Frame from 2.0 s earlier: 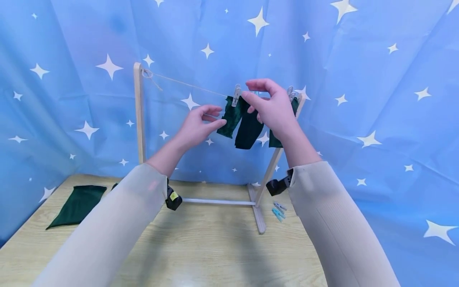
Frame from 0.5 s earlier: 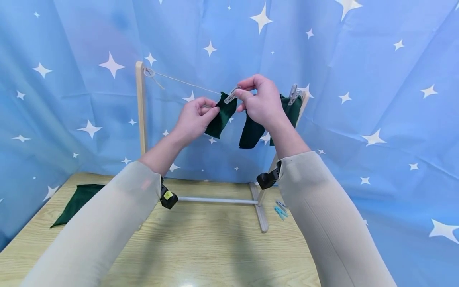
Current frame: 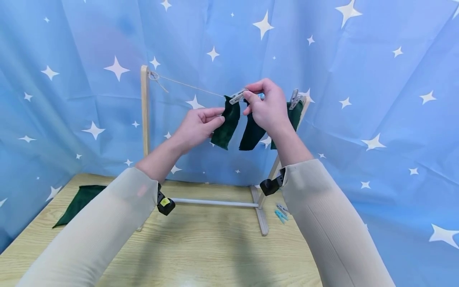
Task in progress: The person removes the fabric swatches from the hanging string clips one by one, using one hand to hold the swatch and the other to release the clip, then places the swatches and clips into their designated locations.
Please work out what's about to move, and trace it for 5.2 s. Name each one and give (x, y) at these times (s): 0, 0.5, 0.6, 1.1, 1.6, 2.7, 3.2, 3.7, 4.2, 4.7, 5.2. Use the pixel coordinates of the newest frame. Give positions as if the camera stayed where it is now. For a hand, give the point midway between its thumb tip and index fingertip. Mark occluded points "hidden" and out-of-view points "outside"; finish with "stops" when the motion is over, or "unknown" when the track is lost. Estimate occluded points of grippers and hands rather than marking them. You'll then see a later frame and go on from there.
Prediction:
small dark green fabric swatch: (227, 124) (225, 132) (221, 135) (202, 159) (182, 184) (163, 215) (163, 217) (161, 222) (160, 225) stops
translucent gray clothespin: (238, 96) (255, 102) (258, 110) (278, 166) (295, 205) (299, 216) stops
left hand: (230, 113) (227, 118) (224, 121) (205, 145) (187, 170) (172, 201) (171, 204) (168, 210) (165, 213) (167, 215) (170, 221)
right hand: (250, 90) (268, 98) (272, 107) (287, 166) (305, 203) (309, 219) stops

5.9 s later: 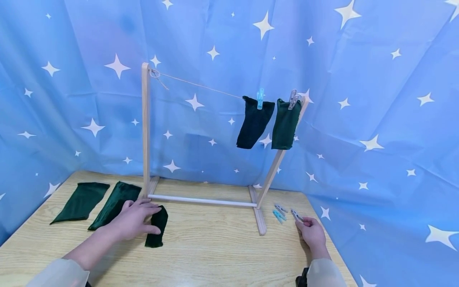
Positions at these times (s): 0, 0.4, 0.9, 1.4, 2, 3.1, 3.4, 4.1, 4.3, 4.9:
small dark green fabric swatch: (158, 225) (156, 224) (160, 223) (163, 223) (172, 227) stops
left hand: (167, 222) (165, 227) (164, 227) (164, 227) (165, 225) (208, 195) (221, 182) (245, 127) (249, 119) (256, 112)
right hand: (306, 221) (306, 221) (306, 221) (304, 218) (307, 216) (307, 173) (304, 157) (290, 128) (286, 121) (277, 94)

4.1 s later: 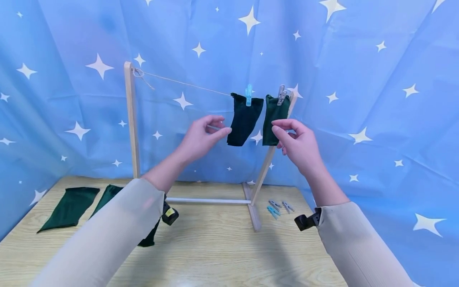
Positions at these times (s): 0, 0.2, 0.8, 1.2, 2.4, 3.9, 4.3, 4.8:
wide blackish-green fabric swatch: (245, 120) (245, 120) (244, 121) (236, 121) (231, 124) (222, 143) (213, 153) (203, 173)
light blue clothespin: (249, 95) (249, 95) (249, 95) (244, 97) (239, 100) (253, 113) (265, 138) (278, 174)
left hand: (234, 124) (239, 117) (245, 109) (237, 112) (233, 110) (221, 124) (213, 136) (204, 155)
right hand: (279, 124) (275, 117) (265, 90) (255, 83) (245, 90) (266, 111) (277, 135) (289, 170)

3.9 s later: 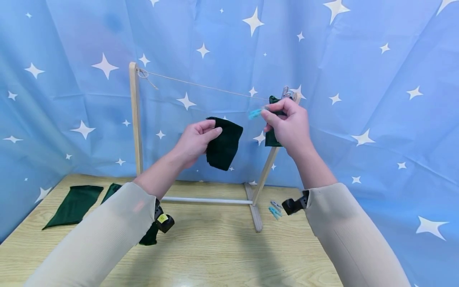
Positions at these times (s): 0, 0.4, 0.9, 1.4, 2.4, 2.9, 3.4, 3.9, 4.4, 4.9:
wide blackish-green fabric swatch: (224, 143) (216, 153) (206, 173) (196, 190) (185, 211) (182, 224) (181, 227) (182, 226) (179, 229) (178, 229)
light blue clothespin: (256, 113) (268, 139) (280, 174) (292, 207) (291, 220) stops
left hand: (224, 124) (216, 136) (207, 155) (199, 173) (189, 195) (188, 207) (184, 214) (183, 215) (182, 221) (178, 238)
right hand: (269, 111) (280, 136) (291, 171) (303, 207) (301, 222) stops

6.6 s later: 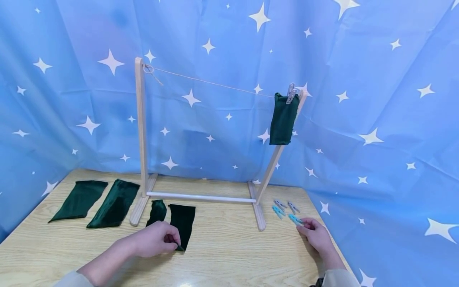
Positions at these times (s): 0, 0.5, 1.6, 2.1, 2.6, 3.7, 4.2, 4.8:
wide blackish-green fabric swatch: (183, 225) (181, 233) (179, 233) (179, 232) (179, 233) stops
left hand: (183, 250) (186, 236) (190, 208) (188, 209) (192, 212) (193, 212) (213, 195) (247, 166)
right hand: (305, 223) (305, 224) (305, 224) (305, 223) (305, 223) (308, 221) (314, 195) (317, 146)

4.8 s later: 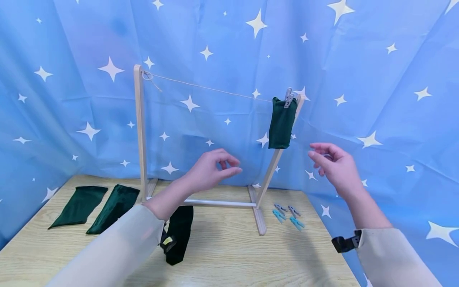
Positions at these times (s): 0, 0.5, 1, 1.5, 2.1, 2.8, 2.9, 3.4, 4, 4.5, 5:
long green fabric swatch: (282, 123) (282, 123) (282, 123) (282, 124) (276, 122) (270, 126) (269, 128) (250, 156) (227, 192) (214, 214) (212, 224)
translucent gray clothespin: (288, 98) (288, 98) (288, 98) (289, 97) (288, 99) (291, 96) (293, 96) (299, 130) (302, 186) (302, 224) (294, 233)
left hand: (246, 170) (266, 136) (276, 115) (284, 111) (278, 109) (273, 111) (271, 112) (256, 135) (235, 168) (222, 190) (218, 201)
right hand: (316, 149) (313, 111) (301, 89) (292, 89) (294, 92) (304, 92) (306, 93) (310, 129) (311, 184) (309, 222) (304, 236)

